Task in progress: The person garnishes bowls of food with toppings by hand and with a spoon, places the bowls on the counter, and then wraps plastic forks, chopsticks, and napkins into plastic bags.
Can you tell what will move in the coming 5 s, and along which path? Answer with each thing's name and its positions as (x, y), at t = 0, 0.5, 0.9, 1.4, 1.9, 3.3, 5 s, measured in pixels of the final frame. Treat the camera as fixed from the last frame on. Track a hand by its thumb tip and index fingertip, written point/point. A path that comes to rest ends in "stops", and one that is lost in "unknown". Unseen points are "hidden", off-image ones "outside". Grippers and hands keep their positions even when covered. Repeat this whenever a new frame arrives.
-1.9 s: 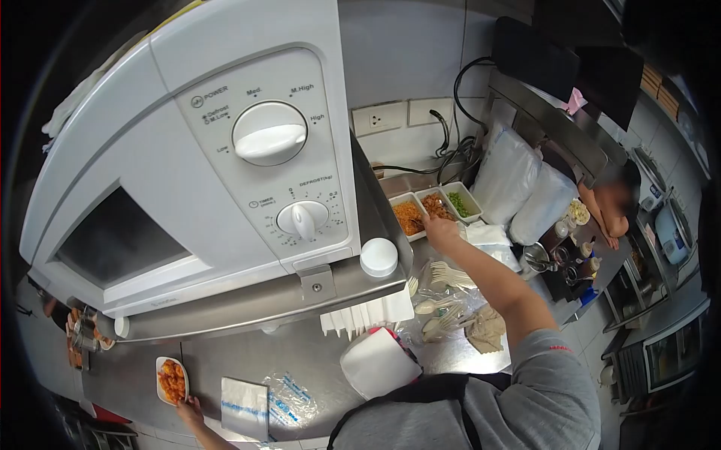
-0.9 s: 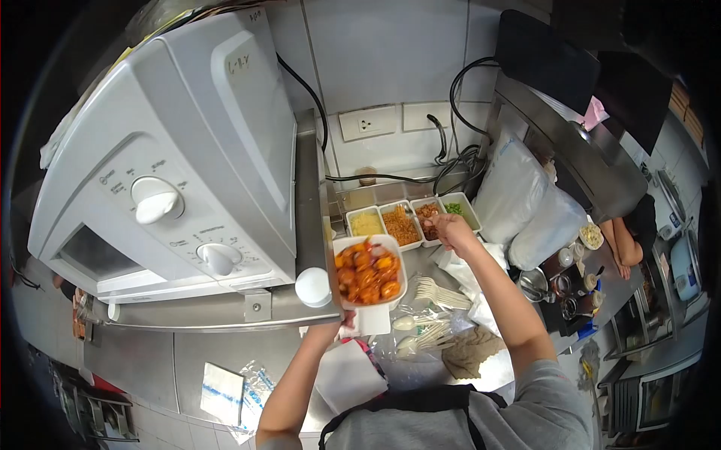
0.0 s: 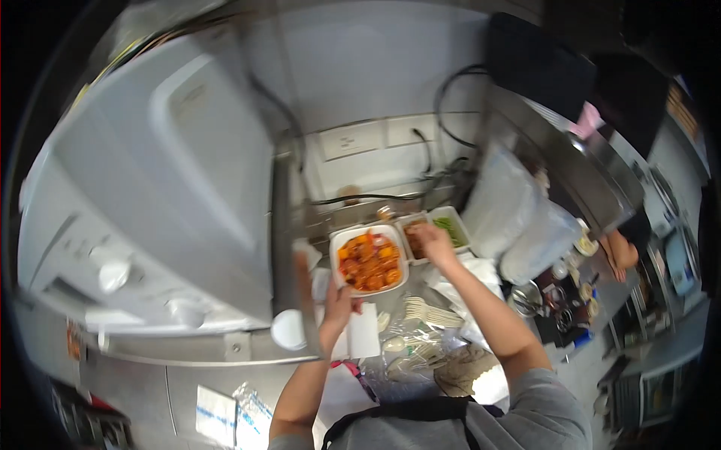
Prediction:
square white bowl of orange glazed meat: (368, 260) (385, 299) (499, 330) (521, 317) (534, 312) (617, 291) hidden
metal topping spoon: (394, 218) (388, 250) stops
small metal condiment spoon: hidden hidden hidden (592, 305) (606, 303) (608, 313) hidden
left hand: (347, 286)/(342, 272) (371, 332)/(369, 307) (491, 349)/(495, 324) (520, 337)/(516, 309) (534, 329)/(531, 303) (603, 309)/(599, 297) (158, 393)/(163, 386)
right hand: (417, 228)/(410, 231) (495, 277)/(495, 275) (564, 300)/(565, 301) (594, 290)/(594, 290) (614, 307)/(615, 304) (633, 310)/(626, 301) (555, 395)/(538, 370)

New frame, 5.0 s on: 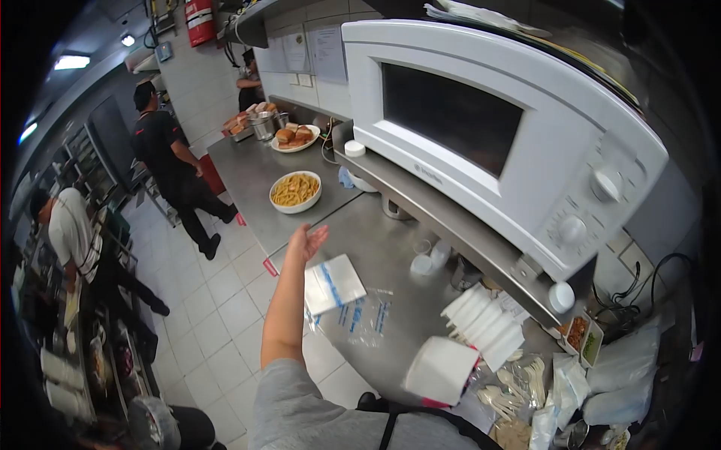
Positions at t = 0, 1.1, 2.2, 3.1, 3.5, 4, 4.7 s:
round white bowl of noodles: (295, 191) (316, 214) (580, 358) (587, 363) (580, 411) (530, 447) outside
beige wiping cloth: hidden (506, 441) (506, 441) (506, 441) (506, 441) (506, 441) (525, 433)
left hand: (308, 224)/(315, 225) (300, 225)/(307, 225) (526, 363)/(529, 344) (526, 372)/(531, 345) (519, 408)/(530, 381) (466, 434)/(477, 410) (469, 443)/(486, 425)
right hand: outside (574, 334)/(574, 330) (583, 355)/(583, 345) (592, 345)/(592, 340) (575, 403)/(577, 392) outside/(547, 448) (528, 432)/(529, 427)

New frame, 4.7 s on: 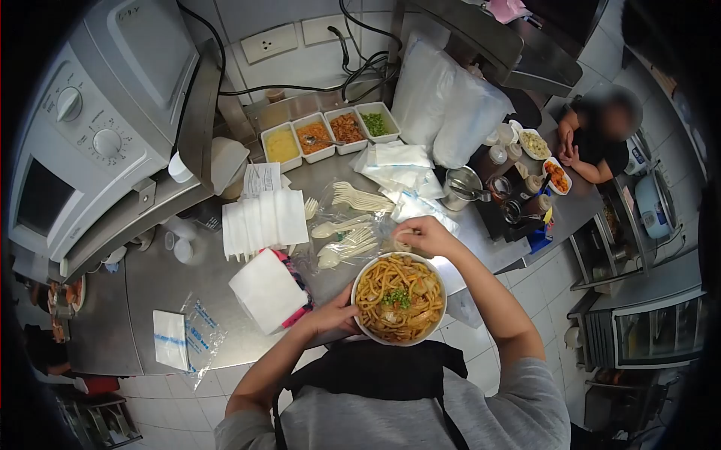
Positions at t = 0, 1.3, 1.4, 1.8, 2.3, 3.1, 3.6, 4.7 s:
round white bowl of noodles: (399, 298) (401, 276) (399, 273) (417, 259) (565, 240) (587, 199) (567, 164) (560, 146)
beige wiping cloth: (404, 241) (434, 236) (435, 233) (437, 236) stops
left hand: (362, 310)/(361, 278) (368, 303)/(359, 271) (367, 301)/(355, 267) (371, 288)/(368, 251) (527, 235)/(520, 213) (513, 184)/(495, 175) (519, 173)/(502, 168) (415, 275)/(425, 254)
right hand: (400, 240)/(396, 237) (461, 263)/(452, 261) (463, 259)/(453, 255) (473, 254)/(450, 245) (596, 260)/(578, 247) (598, 216)/(590, 211) (580, 178)/(573, 179) (507, 8)/outside

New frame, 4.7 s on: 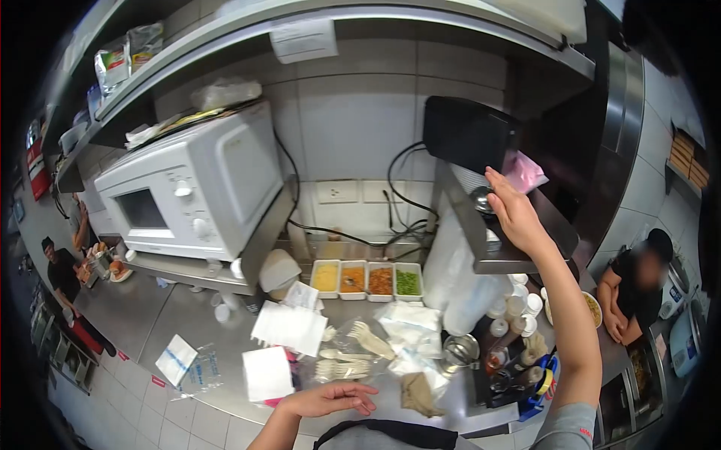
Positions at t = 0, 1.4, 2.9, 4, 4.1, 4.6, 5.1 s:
beige wiping cloth: (419, 394) (430, 402) (476, 397) (477, 393) (471, 396) stops
left hand: (359, 402)/(376, 393) (423, 397)/(424, 391) outside (296, 443)/(296, 442) (295, 446)/(295, 445) outside (302, 337)/(305, 325)
right hand: (492, 195)/(489, 175) (489, 196)/(489, 179) (449, 401)/(462, 389) (454, 400)/(460, 387) (449, 401)/(451, 388) (370, 359)/(365, 361) (332, 348)/(331, 345)

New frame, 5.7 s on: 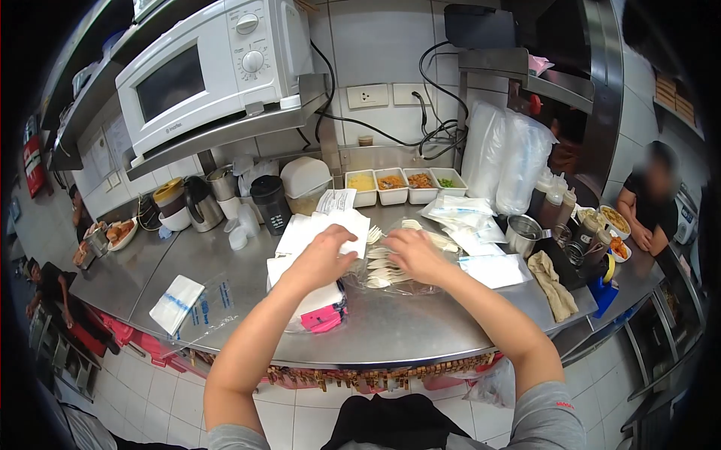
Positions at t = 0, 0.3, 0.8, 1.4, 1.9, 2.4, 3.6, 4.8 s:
left hand: (350, 249)/(350, 235) (347, 232)/(340, 232) (451, 254)/(441, 218) (415, 229)/(417, 232) (421, 241)/(427, 231) (416, 247)/(418, 241) (384, 227)/(385, 236) (390, 226)/(387, 243)
right hand: (393, 255)/(389, 244) (403, 257)/(405, 256) (438, 226)/(401, 224) (443, 237)/(441, 200) (458, 254)/(467, 211) (429, 257)/(437, 219) (435, 238)/(441, 214) (424, 253)/(426, 236)

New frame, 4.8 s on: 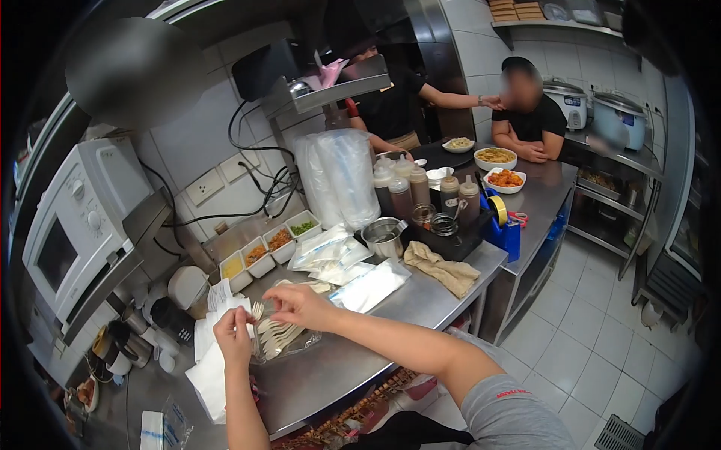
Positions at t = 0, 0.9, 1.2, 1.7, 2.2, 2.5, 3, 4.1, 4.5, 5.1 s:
beige wiping cloth: (442, 268) (442, 268) (442, 268) (442, 268) (442, 268) (442, 268) (431, 266) (414, 293) stops
pink pack of white napkins: (216, 382) (228, 378) (211, 373) (167, 378) stops
single clear plastic bag: hidden hidden hidden hidden hidden hidden hidden (143, 420) (137, 420) (231, 424)
left hand: (240, 308)/(248, 321) (211, 385)/(206, 389) (200, 388)/(184, 382) (142, 402)/(132, 413) (153, 410)/(153, 416) (269, 358)/(279, 343) (443, 285)/(440, 282) (146, 434)/(140, 435) (137, 417)/(135, 416) (251, 396)/(241, 400)
right hand: (275, 317)/(268, 302) (276, 399)/(248, 372) (277, 403)/(248, 376) (277, 403)/(249, 381) (285, 403)/(263, 387) (374, 310)/(372, 289) (454, 291)/(454, 272) (349, 316)/(343, 296) (274, 390)/(266, 384) (248, 390)/(256, 394)

